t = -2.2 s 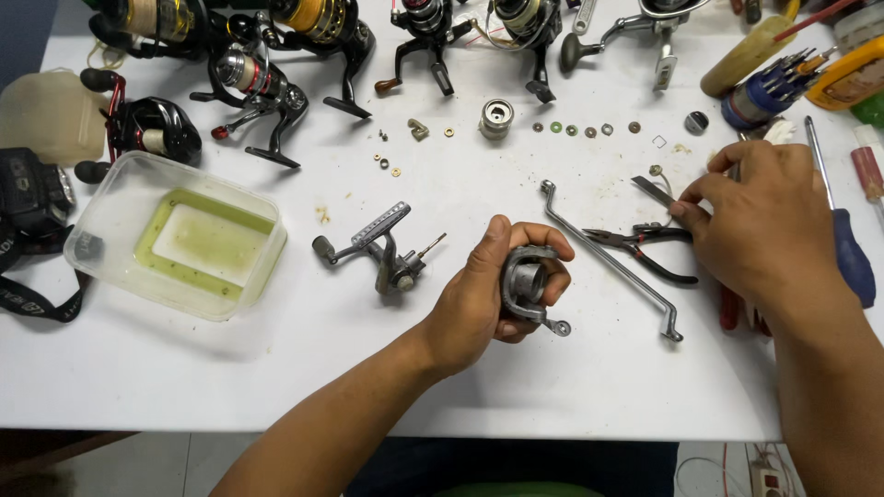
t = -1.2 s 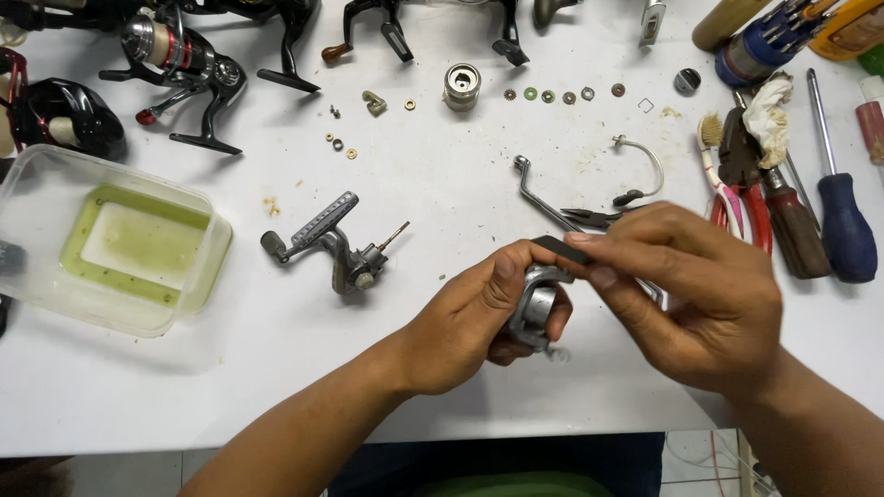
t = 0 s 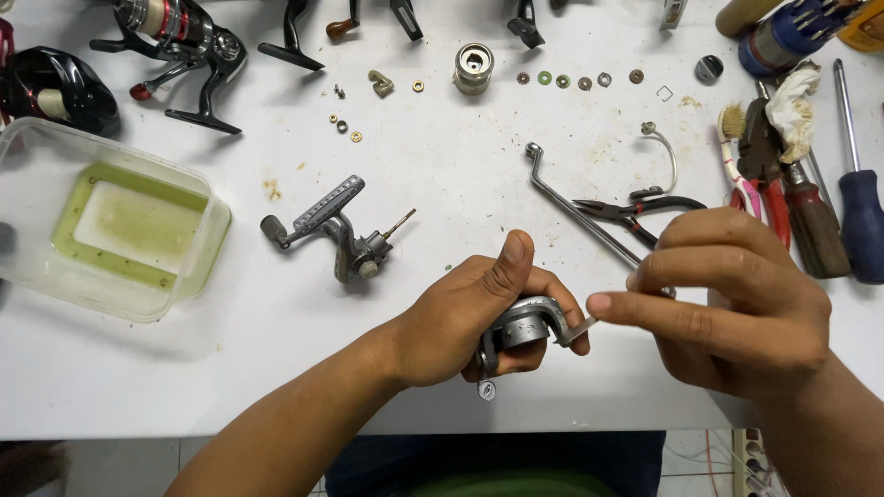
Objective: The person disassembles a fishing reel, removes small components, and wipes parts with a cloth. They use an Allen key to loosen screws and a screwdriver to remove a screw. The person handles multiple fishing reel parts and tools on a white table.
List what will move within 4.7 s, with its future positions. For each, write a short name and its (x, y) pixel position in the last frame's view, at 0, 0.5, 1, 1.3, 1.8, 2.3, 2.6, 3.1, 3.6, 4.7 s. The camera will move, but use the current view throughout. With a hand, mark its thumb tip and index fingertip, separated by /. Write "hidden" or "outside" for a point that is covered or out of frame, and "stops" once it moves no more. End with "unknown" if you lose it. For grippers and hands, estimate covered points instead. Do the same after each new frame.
gray fishing reel rotor: (522, 326) (522, 328) (522, 322) (523, 323) (525, 332) (534, 300) (536, 297) (539, 292) (541, 290) (577, 296)
thin metal cutter blade: (584, 326) (593, 296) (592, 332) (592, 321) (600, 313) (607, 290) (566, 314) (569, 309) (582, 299) (617, 296)
left hand: (523, 226)/(582, 334) (524, 231)/(580, 355) (519, 220)/(577, 340) (520, 223)/(584, 342) (524, 232)/(579, 359) (510, 224)/(581, 282) (508, 228)/(574, 267) (512, 239)/(569, 259) (512, 243)/(567, 256) (563, 336)/(602, 255)
right hand: (655, 298)/(598, 303) (658, 279)/(606, 279) (650, 287)/(607, 290) (653, 310)/(600, 311) (671, 270)/(619, 280) (662, 288)/(641, 276) (616, 305)/(596, 300) (630, 316)/(599, 306) (641, 301)/(608, 290) (686, 297)/(653, 283)

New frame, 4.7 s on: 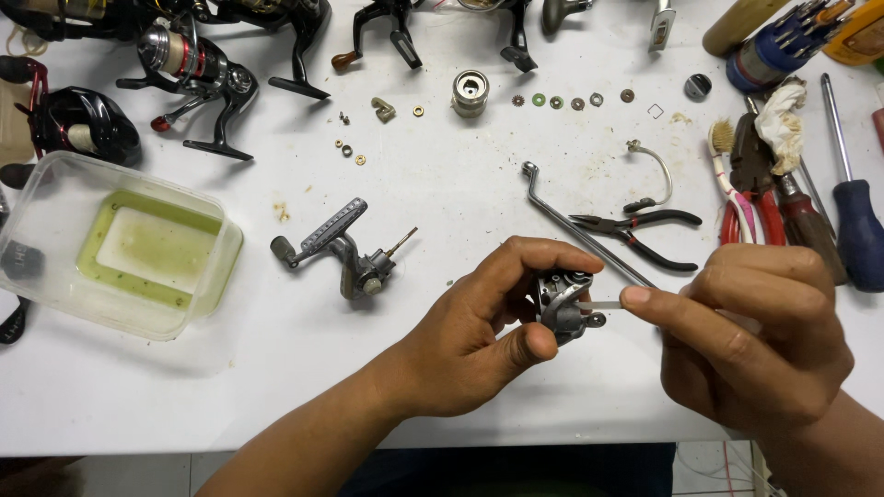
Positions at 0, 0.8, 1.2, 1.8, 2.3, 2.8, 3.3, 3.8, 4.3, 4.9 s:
gray fishing reel rotor: (564, 305) (563, 305) (574, 311) (574, 308) (543, 259) (537, 233) (539, 250) (538, 260) stops
thin metal cutter blade: (606, 305) (612, 308) (608, 317) (609, 299) (595, 275) (563, 259) (565, 265) hidden hidden hidden
left hand: (547, 342)/(590, 266) (542, 349)/(591, 269) (542, 336)/(598, 272) (551, 344)/(599, 271) (563, 300)/(546, 241) (538, 260)/(532, 204) (559, 290)/(536, 231) (562, 304)/(535, 244) (560, 301)/(530, 244) (566, 302)/(535, 250)
right hand: (671, 304)/(640, 292) (683, 292)/(646, 289) (674, 292)/(644, 293) (679, 298)/(642, 288) (663, 275)/(626, 254) (585, 265)/(576, 257) (570, 275)/(583, 265) (565, 292)/(578, 289) (568, 296)/(575, 292) (579, 304)/(577, 306)

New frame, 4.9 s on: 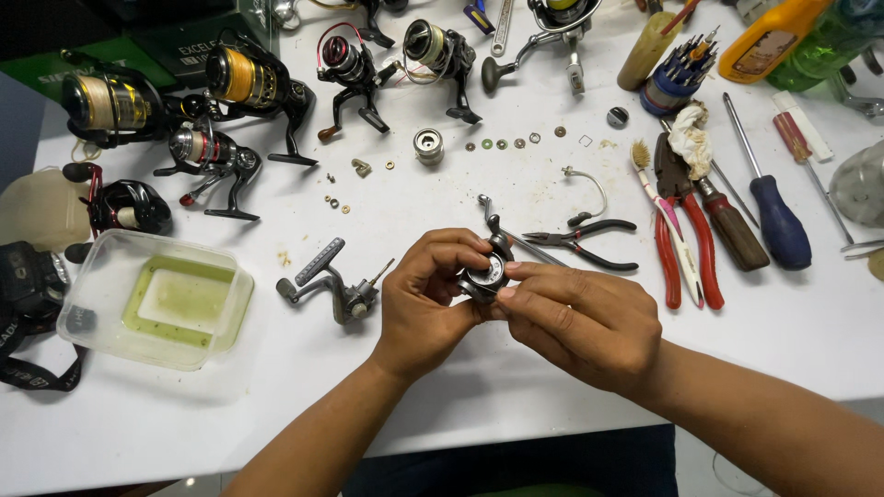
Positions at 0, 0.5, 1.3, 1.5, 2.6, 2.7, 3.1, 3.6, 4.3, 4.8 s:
gray fishing reel rotor: (485, 273) (480, 280) (471, 294) (474, 297) (481, 286) (488, 295) (533, 399) (531, 362) (525, 340) (501, 293)
thin metal cutter blade: hidden hidden (504, 311) (505, 315) (567, 274) (584, 262) (641, 270) (596, 344) (542, 350) (547, 299)
left hand: (510, 304)/(482, 264) (506, 284)/(477, 263) (455, 295)/(452, 322) (459, 297)/(456, 324) (502, 327)/(435, 291) (500, 347)/(441, 290) (494, 437)/(519, 349) (512, 408)/(533, 327) (497, 361)/(535, 292) (509, 335)/(492, 261)
right hand: (508, 299)/(500, 299) (513, 308)/(503, 314) (517, 309)/(513, 307) (522, 314)/(521, 310) (563, 286)/(575, 280) (590, 267)/(605, 266) (646, 273)/(661, 262) (611, 324)/(615, 311) (574, 328)/(553, 347) (563, 314)/(565, 287)

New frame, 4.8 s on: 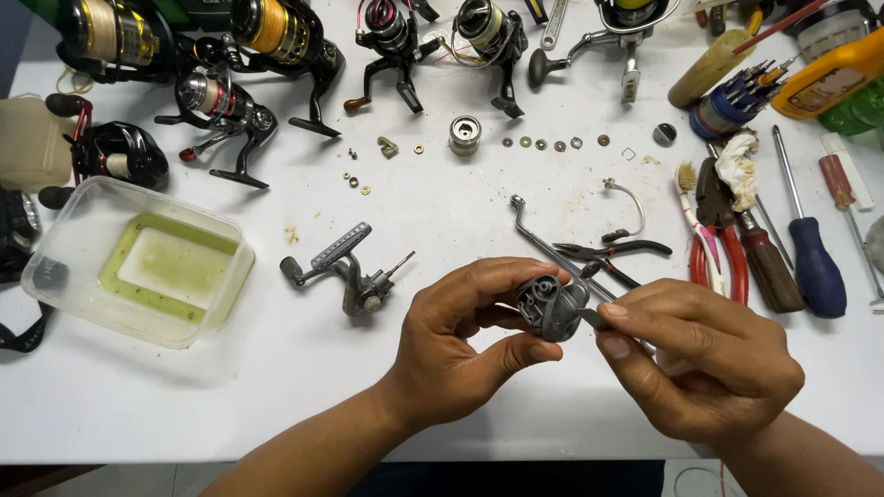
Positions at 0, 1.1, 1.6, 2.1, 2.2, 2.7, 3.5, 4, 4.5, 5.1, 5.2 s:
gray fishing reel rotor: (552, 306) (561, 305) (591, 369) (574, 329) (549, 280) (516, 247) (527, 259) (524, 264) (513, 261) (506, 239) (513, 244)
thin metal cutter blade: (593, 318) (578, 313) (689, 286) (661, 303) (615, 290) hidden hidden (567, 261) (593, 225) (592, 225) (588, 220)
left hand: (557, 355)/(547, 270) (567, 353)/(556, 285) (569, 411)/(565, 326) (577, 399)/(570, 324) (557, 329)/(542, 272) (539, 265)/(516, 218) (546, 293)/(524, 225) (540, 292)/(527, 238) (516, 271)/(515, 224) (481, 236)/(494, 199) (485, 241)/(518, 220)
right hand: (607, 336)/(617, 308) (601, 322)/(607, 306) (708, 296)/(720, 273) (686, 313)/(695, 288) (637, 305)/(646, 285) (566, 251)/(556, 241) (578, 251)/(570, 244) (597, 273)/(585, 264) (621, 227)/(613, 224) (610, 229)/(611, 216) (611, 228)/(602, 215)

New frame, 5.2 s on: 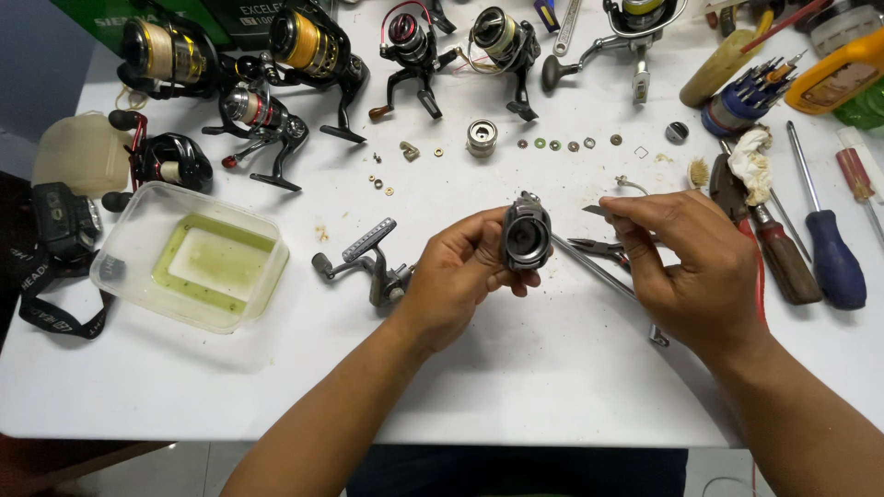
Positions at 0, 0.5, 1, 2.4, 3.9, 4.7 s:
gray fishing reel rotor: (525, 235) (533, 231) (550, 263) (573, 271) (521, 248) (533, 258)
thin metal cutter blade: (595, 210) (584, 223) hidden hidden hidden (570, 236)
left hand: (498, 231)/(530, 214) (515, 243)/(511, 233) (557, 285)/(513, 232) (577, 301)/(554, 256) (546, 266)/(527, 217) (556, 273)/(543, 228)
right hand: (618, 217)/(608, 205) (616, 233)/(592, 224) (564, 304)/(565, 238) (594, 247)/(556, 239) (600, 233)/(613, 225) (599, 253)/(580, 245)

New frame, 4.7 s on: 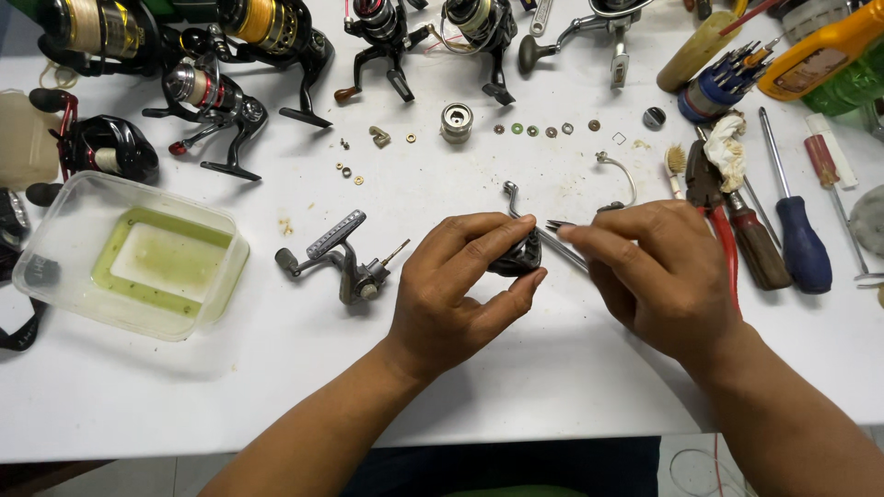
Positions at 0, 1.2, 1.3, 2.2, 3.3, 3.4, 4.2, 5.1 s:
gray fishing reel rotor: (517, 253) (537, 264) (530, 259) (505, 246) (501, 238) (505, 234) (520, 243) (541, 268)
thin metal cutter blade: (555, 228) (608, 229) (616, 227) (565, 244) (608, 203) (605, 196) (576, 213) (576, 213)
stained white cloth: (725, 149) (725, 149) (725, 149) (725, 149) (725, 149) (725, 149) (775, 101) (581, 259)
left hand: (541, 268)/(528, 221) (514, 261)/(545, 223) (510, 259)/(536, 220) (485, 270)/(494, 224) (484, 260)/(493, 216) (487, 248)/(490, 199) (539, 273)/(508, 183) (567, 304)/(544, 219)
right hand: (585, 245)/(565, 237) (643, 243)/(628, 222) (656, 242)/(638, 223) (585, 270)/(569, 255) (628, 207)/(625, 200) (622, 197)/(615, 189) (763, 127)/(779, 103) (567, 264)/(573, 235)

